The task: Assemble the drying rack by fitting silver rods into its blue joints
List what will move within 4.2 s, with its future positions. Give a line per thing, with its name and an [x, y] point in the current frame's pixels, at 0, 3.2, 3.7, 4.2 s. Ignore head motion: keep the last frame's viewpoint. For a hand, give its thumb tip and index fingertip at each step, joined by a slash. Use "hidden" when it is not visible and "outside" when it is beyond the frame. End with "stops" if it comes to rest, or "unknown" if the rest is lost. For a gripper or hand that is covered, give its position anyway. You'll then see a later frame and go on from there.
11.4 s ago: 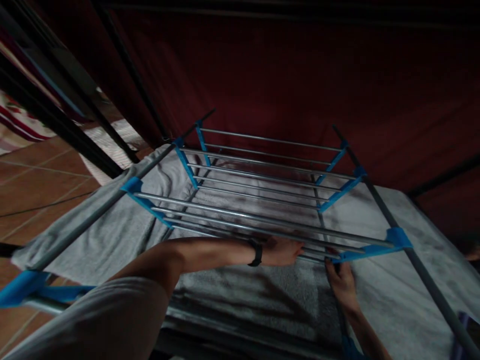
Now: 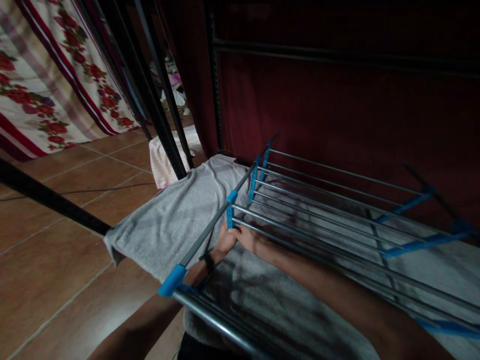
drying rack with blue joints: [323, 235] [325, 244] [327, 244] hidden
silver rod: [315, 270] [318, 270] [319, 270] [304, 261]
left hand: [238, 229]/[237, 231] [246, 232]/[247, 232] [246, 231]/[247, 233] unknown
right hand: [229, 231]/[236, 229] [241, 238]/[238, 232] [241, 237]/[239, 235] [257, 242]/[259, 242]

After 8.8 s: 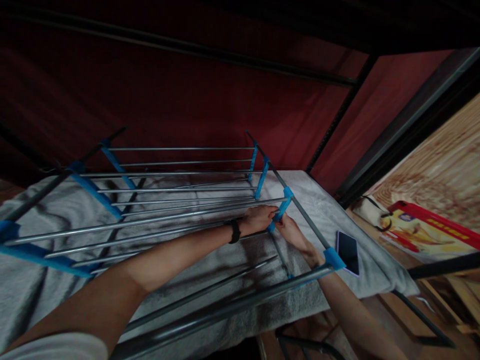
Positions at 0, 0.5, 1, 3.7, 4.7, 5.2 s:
drying rack with blue joints: [184, 212] [184, 212] [185, 211] [188, 213] [183, 217] [195, 219]
silver rod: hidden [192, 250] [190, 248] [189, 254] [193, 251] [187, 261]

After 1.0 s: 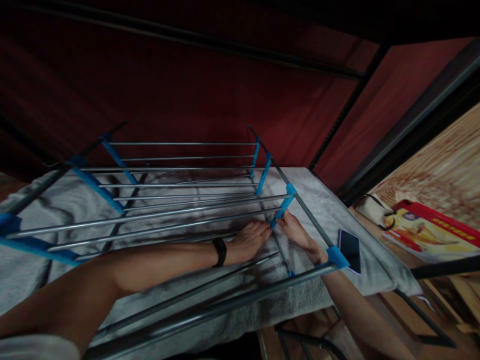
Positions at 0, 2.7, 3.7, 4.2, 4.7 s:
drying rack with blue joints: [186, 207] [189, 208] [184, 213] [196, 214] [196, 214]
silver rod: [191, 243] [190, 249] [194, 246] [188, 256] [176, 257]
left hand: [261, 240]/[273, 234] [267, 224]/[274, 220] [258, 232]/[267, 220] [183, 274]/[194, 268] outside

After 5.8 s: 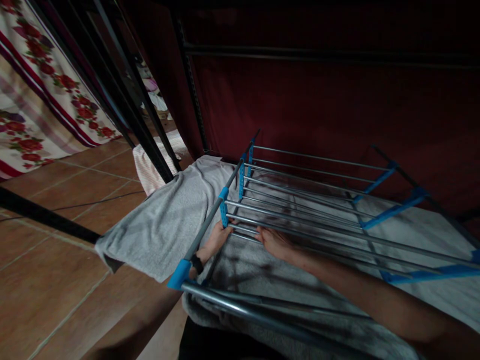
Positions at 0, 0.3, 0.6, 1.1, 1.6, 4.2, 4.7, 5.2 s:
drying rack with blue joints: [311, 223] [310, 223] [309, 224] [312, 223] [314, 224] [287, 210] [286, 213] [285, 216]
silver rod: [301, 251] [300, 251] [300, 251] [302, 252] [303, 253] [292, 247] stops
left hand: [234, 228]/[234, 227] [236, 224]/[234, 229] [235, 224]/[233, 229] [235, 224]/[234, 227] [232, 226]/[233, 227] [360, 272]/[363, 272] unknown
right hand: [256, 238]/[255, 238] [255, 238]/[254, 240] [255, 236]/[256, 241] [257, 237]/[254, 235] [260, 238]/[258, 240] [393, 287]/[387, 269] unknown

